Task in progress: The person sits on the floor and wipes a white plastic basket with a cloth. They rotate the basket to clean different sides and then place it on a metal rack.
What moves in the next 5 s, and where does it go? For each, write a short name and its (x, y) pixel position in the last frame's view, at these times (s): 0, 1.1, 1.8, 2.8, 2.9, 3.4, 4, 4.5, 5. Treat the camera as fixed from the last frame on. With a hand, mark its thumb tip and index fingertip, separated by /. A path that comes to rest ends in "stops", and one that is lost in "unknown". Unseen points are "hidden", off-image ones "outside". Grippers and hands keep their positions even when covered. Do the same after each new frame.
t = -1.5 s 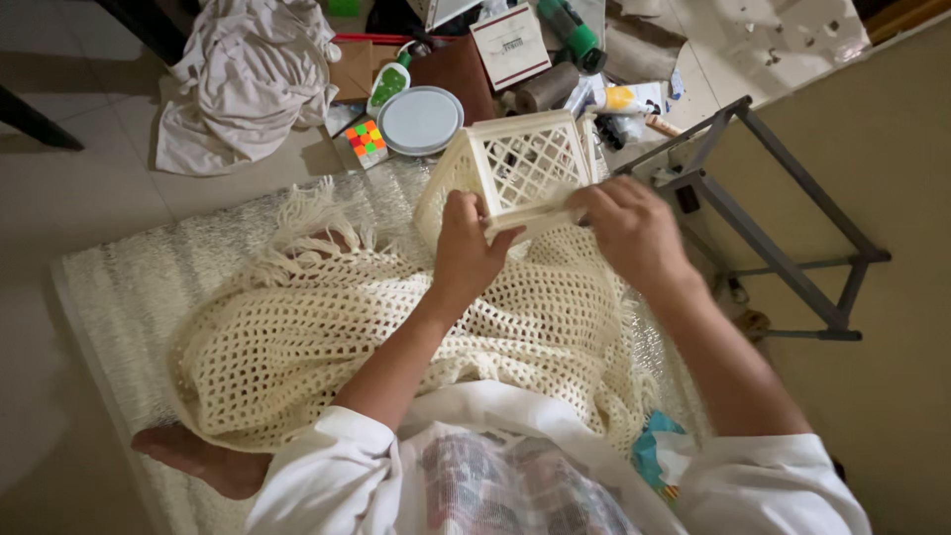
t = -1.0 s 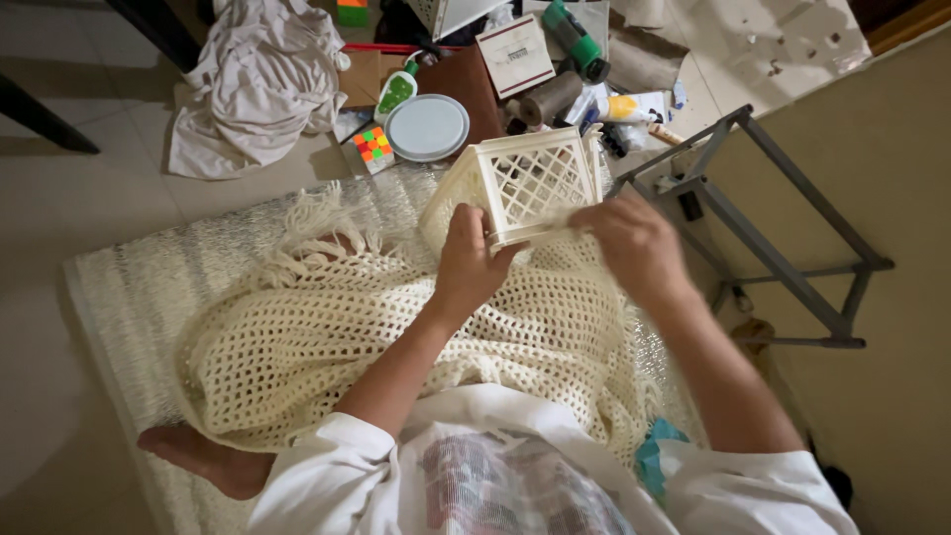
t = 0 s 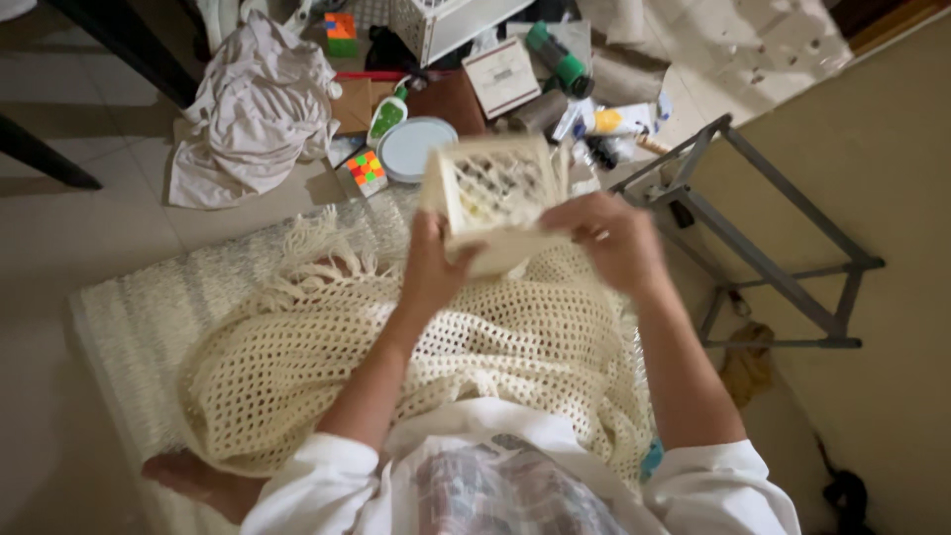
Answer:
cream-white plastic lattice basket: (493, 201) (455, 101) (509, 235) (483, 287) (481, 282) (488, 267) (855, 382) outside outside
small beige wiping cloth: (547, 226) (551, 202) (688, 194) (686, 204) (674, 201) hidden hidden hidden hidden
gray metal rack frame: (746, 238) (746, 238) (746, 238) (746, 238) (746, 238) (746, 238) (746, 238) (768, 247) (762, 258)
left hand: (486, 241)/(447, 213) (294, 187)/(300, 155) (297, 213)/(311, 178) (265, 313)/(302, 263) (268, 316)/(267, 279) (311, 222)/(343, 227) (720, 268)/(742, 239) (694, 218)/(696, 211) (660, 241)/(676, 240)
right hand: (581, 213)/(559, 209) (557, 212)/(558, 205) (683, 228)/(674, 199) (680, 213)/(671, 208) (672, 209)/(665, 205) (659, 248)/(623, 238) outside/(868, 505) outside outside

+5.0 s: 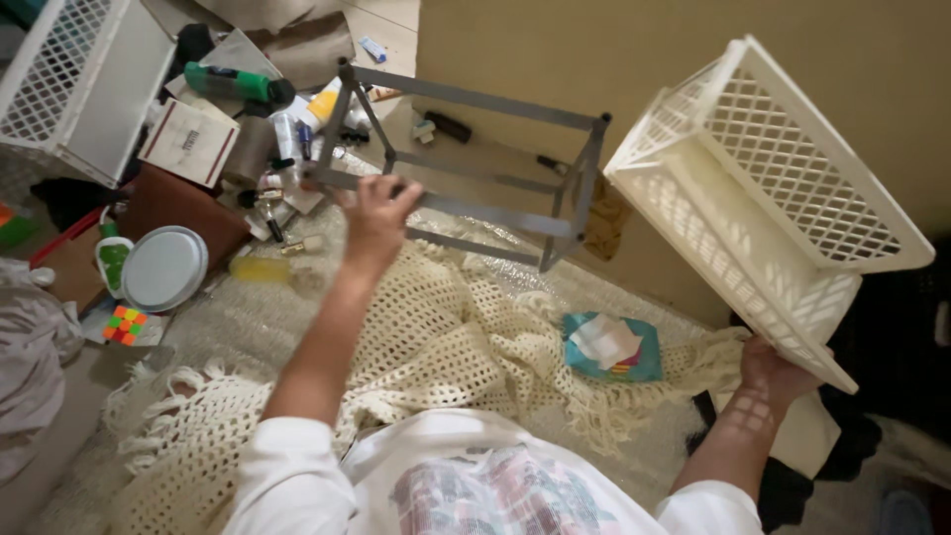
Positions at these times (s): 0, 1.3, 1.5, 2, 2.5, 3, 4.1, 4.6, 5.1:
cream-white plastic lattice basket: (765, 213) (399, 159) (384, 168) (382, 149) (418, 173) (450, 191) (475, 191) (476, 198) (449, 191)
gray metal rack frame: (468, 163) (571, 127) stops
left hand: (410, 199)/(421, 188) (390, 238)/(349, 214) (373, 253)/(349, 213) (321, 243)/(356, 205) (311, 246)/(352, 211) (328, 234)/(389, 202) (343, 277)/(342, 193) (291, 285)/(327, 184) (330, 237)/(332, 191)
right hand: (823, 338)/(814, 303) (492, 286)/(490, 265) (476, 296)/(487, 265) (465, 302)/(477, 262) (595, 286)/(530, 232) (534, 213)/(476, 183) (550, 231)/(483, 199) (574, 199)/(499, 165) (619, 232)/(539, 198)

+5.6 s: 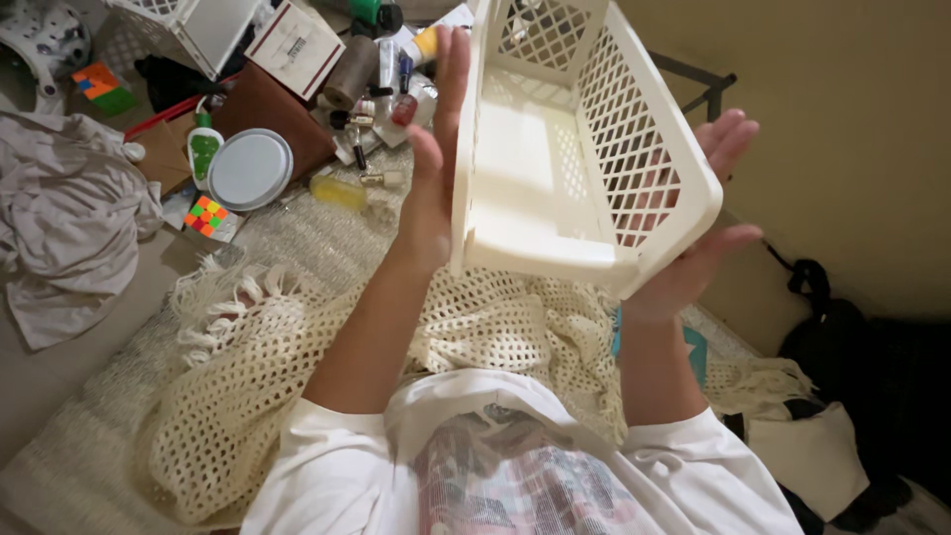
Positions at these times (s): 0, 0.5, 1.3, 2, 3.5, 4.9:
cream-white plastic lattice basket: (572, 149) (598, 146) (573, 94) (577, 118) (577, 131) (558, 145)
left hand: (411, 144)/(455, 49) (472, 71)/(527, 6) (636, 196)/(594, 139) (670, 226)/(619, 172) (657, 233)/(622, 220) (646, 242)/(620, 225)
right hand: (795, 233)/(759, 133) (781, 208)/(737, 109) (741, 101)/(751, 54) (950, 20)/(803, 111) (870, 233)/(848, 225) (934, 133)/(935, 32)

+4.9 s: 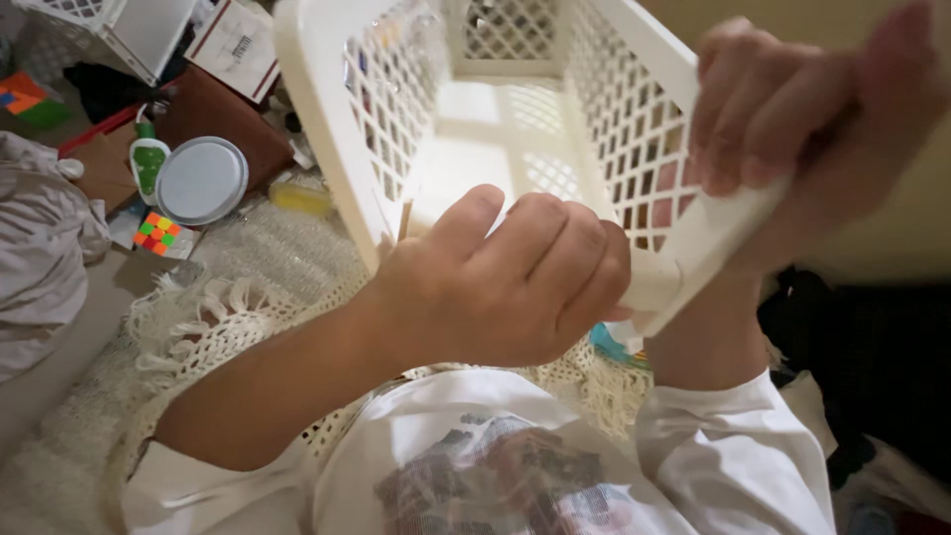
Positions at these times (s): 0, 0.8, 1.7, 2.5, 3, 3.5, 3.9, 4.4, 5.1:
cream-white plastic lattice basket: (513, 141) (461, 122) (373, 212) (389, 252) (419, 259) (381, 264) (316, 285) (283, 296) (424, 341)
left hand: (609, 236)/(582, 220) (462, 186)/(441, 115) (409, 291)/(340, 216) (447, 339)/(378, 263) (445, 273)/(392, 220) (424, 327)/(354, 279) (378, 337)/(301, 313) (344, 340)/(265, 320) (427, 503)/(346, 377)
right hand: (883, 108)/(878, 6) (567, 62)/(556, 11) (489, 273)/(454, 157) (530, 308)/(490, 252) (502, 229)/(495, 202) (509, 275)/(493, 253) (458, 276)/(437, 263) (416, 270)/(403, 256) (561, 444)/(575, 449)

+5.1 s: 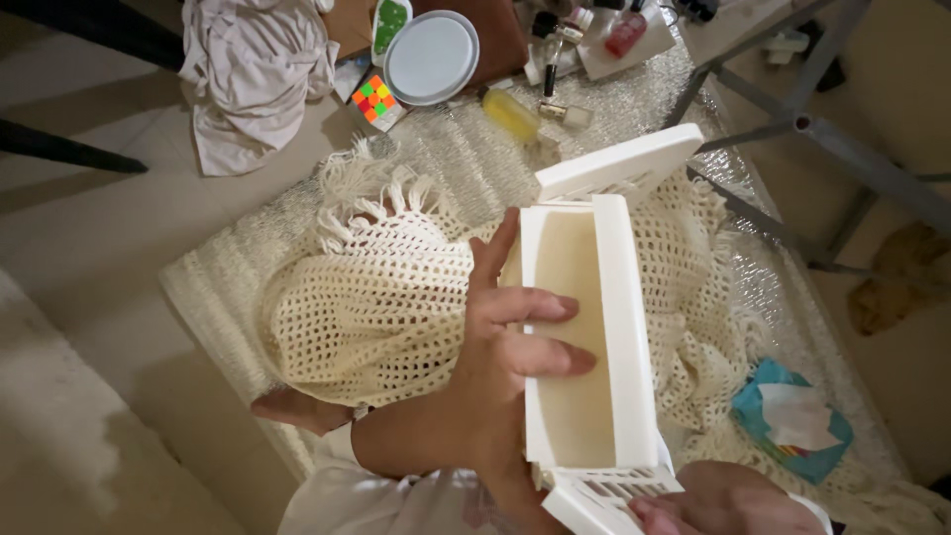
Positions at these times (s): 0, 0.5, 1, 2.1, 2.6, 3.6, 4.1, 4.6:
cream-white plastic lattice basket: (594, 327) (596, 342) (623, 295) (598, 251) (652, 291) (639, 212) (576, 201) (514, 108)
left hand: (585, 524)/(569, 362) (564, 529)/(566, 371) (607, 433)/(578, 321) (603, 286)/(573, 230) (611, 500)/(603, 376) (588, 355)/(638, 301) (475, 167)/(467, 95) (357, 184)/(338, 69)
right hand: (660, 489)/(666, 497) (645, 514)/(660, 500) (690, 424)/(694, 409) (669, 272)/(681, 265) (720, 514)/(713, 467) (659, 357)/(661, 349) (621, 358)/(621, 348) (530, 291)/(530, 291)

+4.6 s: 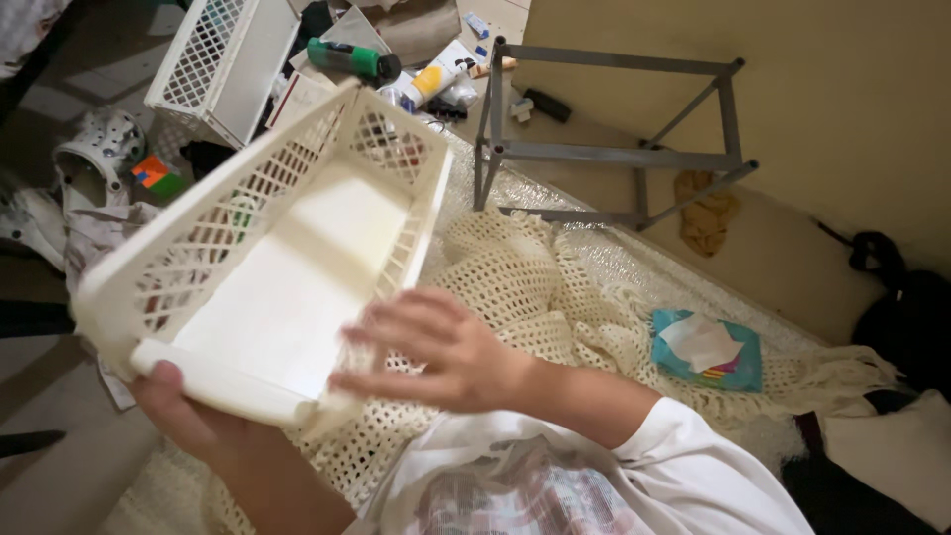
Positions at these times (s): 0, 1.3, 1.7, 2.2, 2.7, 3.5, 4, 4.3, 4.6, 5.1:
cream-white plastic lattice basket: (282, 260) (353, 135) (345, 135) (333, 146) (311, 145) (453, 97) (646, 147) (709, 209) (741, 216) (870, 248)
gray metal rack frame: (609, 137) (703, 141) (724, 150) (729, 147) (727, 144) (701, 178) (469, 128) stops
left hand: (164, 369)/(140, 300) (193, 88)/(194, 93) (204, 80)/(193, 90) (201, 88)/(174, 102) (155, 75)/(120, 92) (340, 129)/(286, 119) (617, 302)/(555, 247) (647, 301)/(605, 245) (678, 243)/(659, 227) (620, 151)/(626, 167)
right hand: (355, 375)/(333, 374) (610, 205)/(629, 195) (621, 211)/(647, 201) (618, 220)/(642, 207) (587, 215)/(620, 198) (524, 160)/(546, 149) (709, 337)/(655, 274) (870, 331)/(803, 276) (894, 352)/(837, 296) outside/(935, 352)

